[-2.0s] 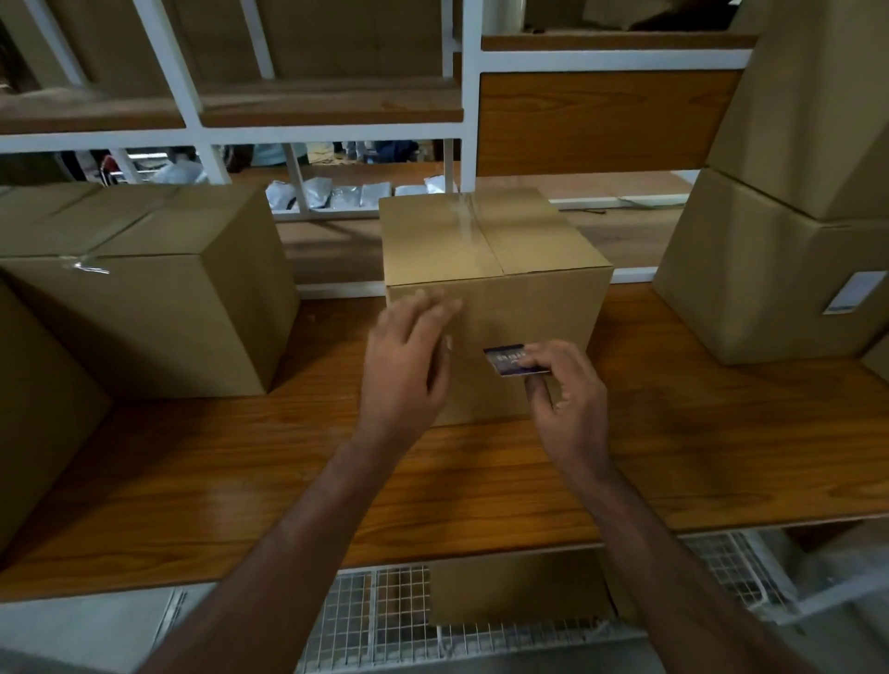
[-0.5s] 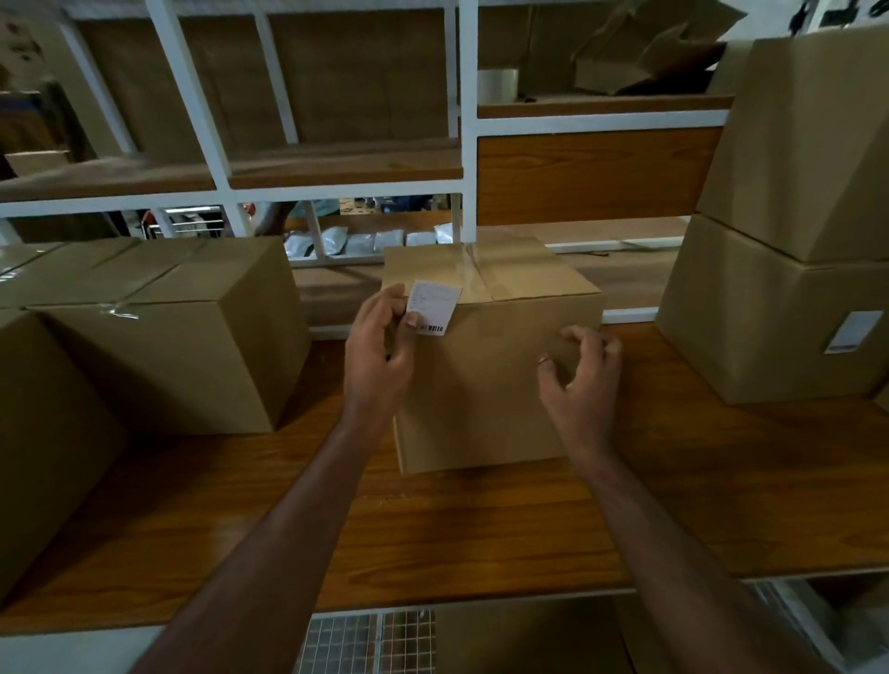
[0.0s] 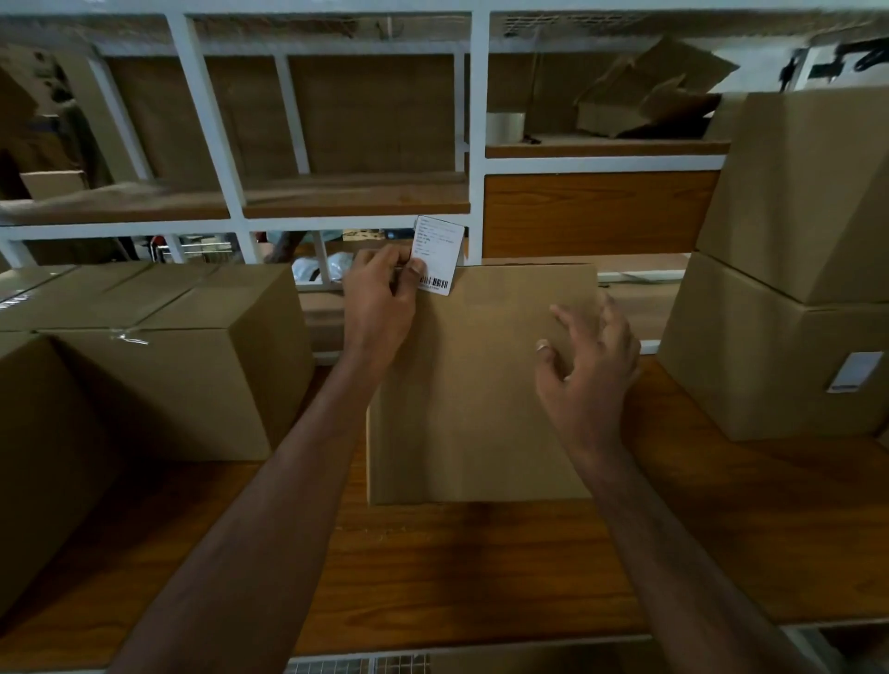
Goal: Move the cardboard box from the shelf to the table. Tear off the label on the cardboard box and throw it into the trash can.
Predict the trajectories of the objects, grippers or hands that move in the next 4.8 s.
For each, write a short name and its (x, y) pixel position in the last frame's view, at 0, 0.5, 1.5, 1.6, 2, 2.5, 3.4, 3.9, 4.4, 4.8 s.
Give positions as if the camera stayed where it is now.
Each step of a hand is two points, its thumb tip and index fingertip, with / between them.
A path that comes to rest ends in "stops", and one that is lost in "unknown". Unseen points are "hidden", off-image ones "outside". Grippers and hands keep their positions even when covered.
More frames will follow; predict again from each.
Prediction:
brown cardboard box: (483, 378) (483, 372) (491, 384) (493, 391) (485, 420) (456, 433) (227, 483) (193, 478) (208, 464) (208, 464)
white barcode label: (436, 254) (437, 247) (433, 261) (427, 269) (382, 310) (329, 379) outside outside outside outside
left hand: (416, 259)/(418, 257) (419, 252)/(419, 257) (415, 267)/(415, 269) (411, 279)/(411, 277) (369, 329)/(373, 321) (317, 395)/(329, 385) outside outside outside outside
right hand: (543, 340)/(554, 307) (491, 367)/(499, 328) (529, 358)/(580, 327) (530, 363)/(589, 331) (510, 425)/(612, 376) (505, 474)/(579, 416) (258, 548)/(316, 470) (142, 555)/(216, 499) outside outside

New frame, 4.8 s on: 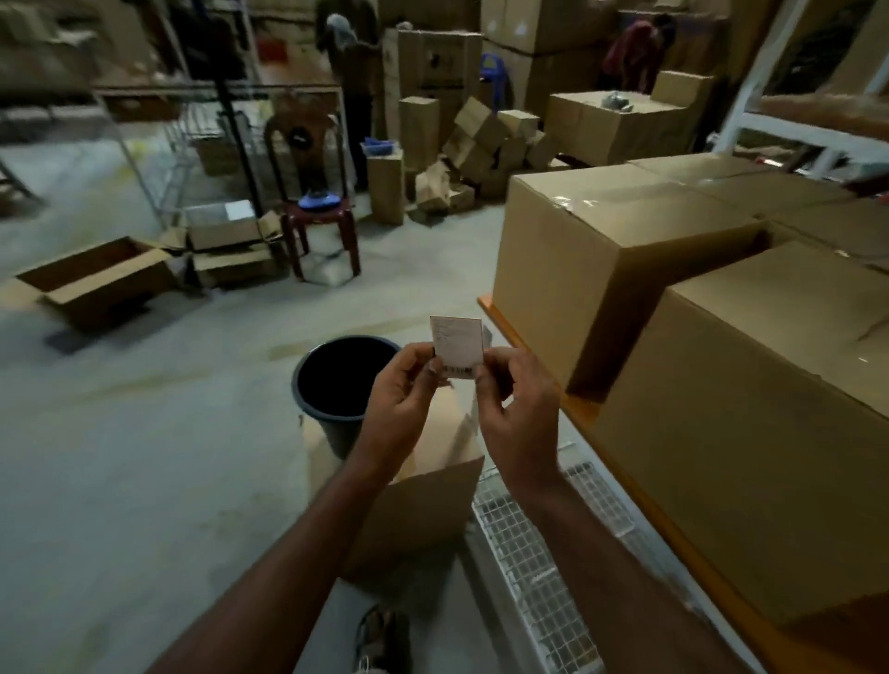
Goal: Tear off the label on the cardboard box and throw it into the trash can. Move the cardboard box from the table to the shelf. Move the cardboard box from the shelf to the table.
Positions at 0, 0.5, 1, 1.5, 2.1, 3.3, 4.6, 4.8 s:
white barcode label: (457, 346) (354, 371) hidden hidden hidden hidden hidden hidden
left hand: (438, 363)/(449, 351) (304, 369)/(312, 362) (357, 343)/(366, 338) (600, 332)/(623, 319) outside unknown
right hand: (479, 368)/(484, 357) (368, 365)/(368, 360) (403, 350)/(402, 342) (630, 376)/(637, 351) outside unknown

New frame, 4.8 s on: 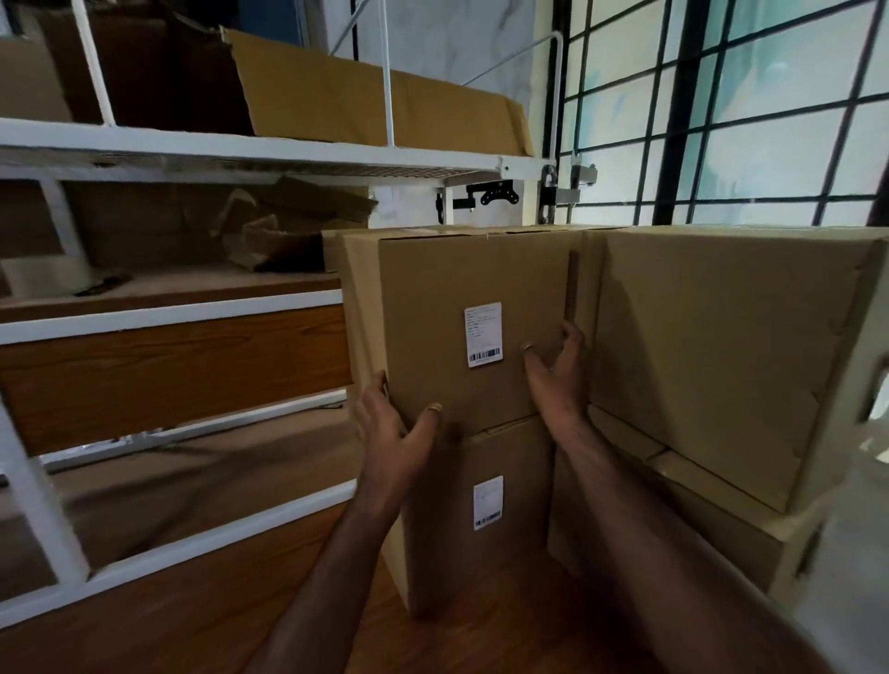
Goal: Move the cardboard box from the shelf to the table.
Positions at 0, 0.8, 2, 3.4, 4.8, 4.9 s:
brown cardboard box: (458, 333) (182, 452) outside outside outside outside
white barcode label: (483, 335) (209, 433) outside outside outside outside
left hand: (437, 402)/(385, 367) (53, 570)/outside outside outside outside outside
right hand: (521, 341)/(557, 326) (348, 421)/(393, 378) outside outside outside outside

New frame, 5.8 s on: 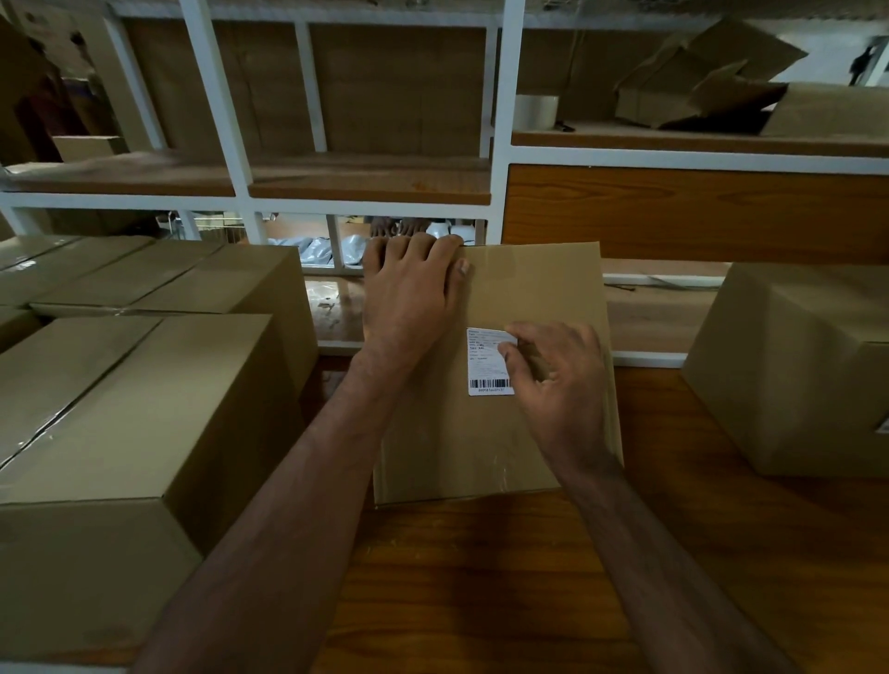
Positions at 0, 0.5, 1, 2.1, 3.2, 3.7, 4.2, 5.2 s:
brown cardboard box: (496, 371) (496, 371) (491, 376) (500, 431) (492, 419) stops
white barcode label: (490, 361) (490, 378) (495, 389) (525, 417) (528, 532) (419, 493) (415, 477) (298, 630)
left hand: (458, 260)/(447, 240) (458, 263)/(449, 241) (461, 272)/(452, 247) (472, 361)/(463, 320) (507, 518)/(500, 500) (399, 491)/(401, 478) (396, 474)/(392, 442) (260, 651)/(283, 624)
right hand: (506, 344)/(513, 326) (512, 367)/(517, 361) (520, 391)/(524, 389) (552, 394)/(552, 379) (558, 500)/(560, 497) (592, 495)/(597, 479) (564, 493)/(589, 462) (354, 630)/(352, 609)

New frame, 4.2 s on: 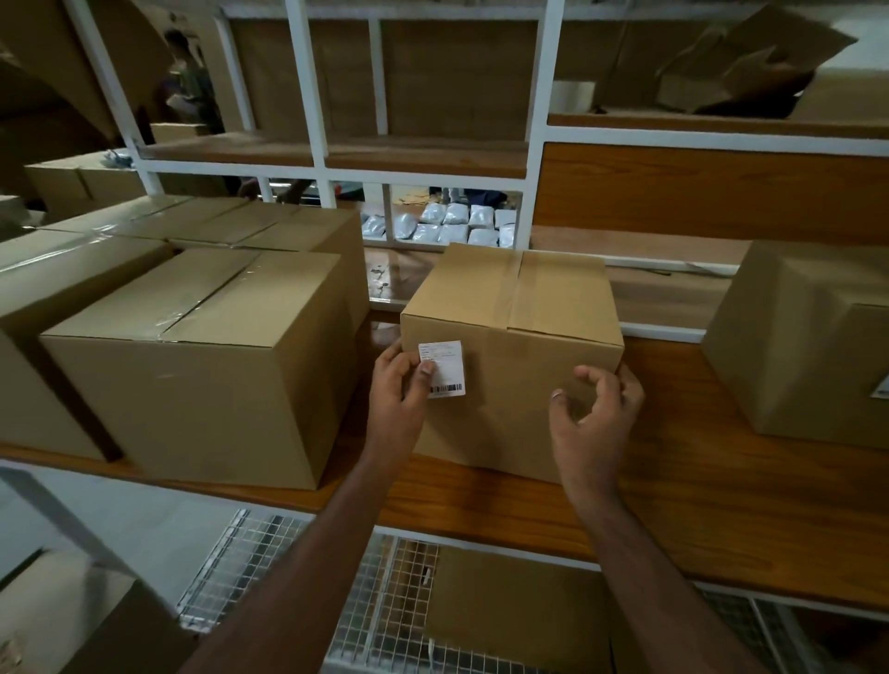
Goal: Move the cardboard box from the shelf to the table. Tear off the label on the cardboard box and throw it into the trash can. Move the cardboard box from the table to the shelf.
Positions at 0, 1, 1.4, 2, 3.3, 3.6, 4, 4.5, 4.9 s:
white barcode label: (442, 370) (357, 432) (170, 451) outside outside hidden hidden hidden hidden
left hand: (427, 363)/(426, 345) (334, 433)/(349, 423) (138, 459)/(159, 448) outside outside outside outside (75, 406)/(92, 392) (334, 389)/(351, 378)
right hand: (555, 391)/(577, 368) (392, 444)/(391, 432) (216, 452)/(212, 454) outside outside outside outside (114, 410)/(102, 412) (402, 401)/(393, 400)

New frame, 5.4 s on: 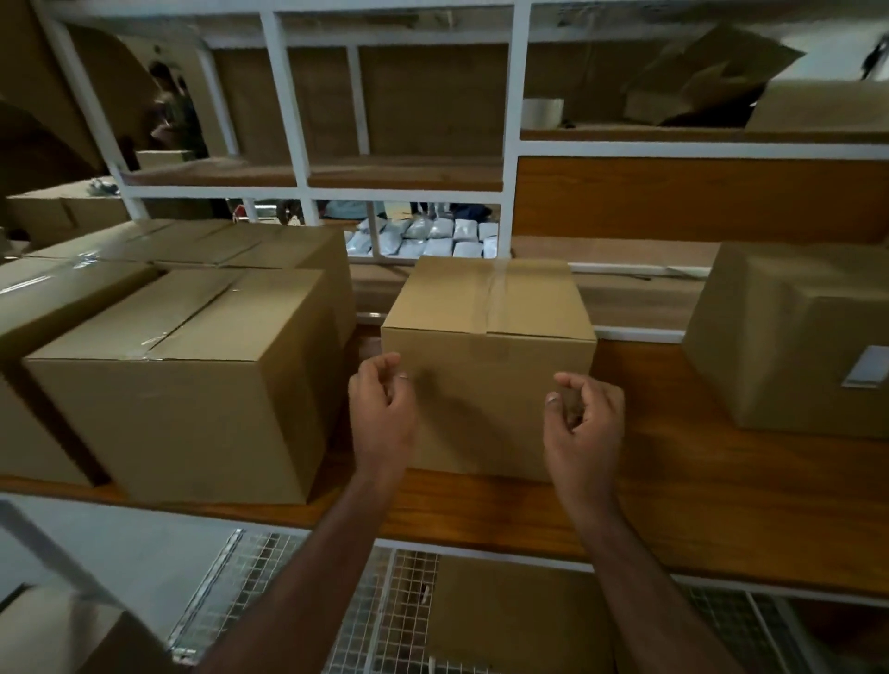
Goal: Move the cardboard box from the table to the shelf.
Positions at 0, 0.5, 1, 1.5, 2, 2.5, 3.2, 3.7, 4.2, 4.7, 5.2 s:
brown cardboard box: (489, 361) (484, 364) (479, 357) (445, 196) (226, 134) (87, 166) (64, 174) (42, 169) (11, 161) outside hidden
left hand: (399, 372)/(396, 352) (414, 379)/(385, 355) (407, 307)/(365, 275) (337, 117)/(276, 82) (79, 71)/(47, 43) outside (6, 152)/outside (24, 171)/outside (41, 186)/(18, 172) (171, 212)/(191, 197) (608, 334)/(622, 310)
right hand: (553, 394)/(557, 375) (542, 407)/(556, 383) (535, 341)/(557, 316) (483, 178)/(512, 149) (240, 109)/(267, 76) (91, 143)/(106, 113) (114, 178)/(113, 138) (97, 205)/(102, 162) (95, 204)/(107, 153) (206, 221)/(214, 186) (661, 346)/(663, 327)

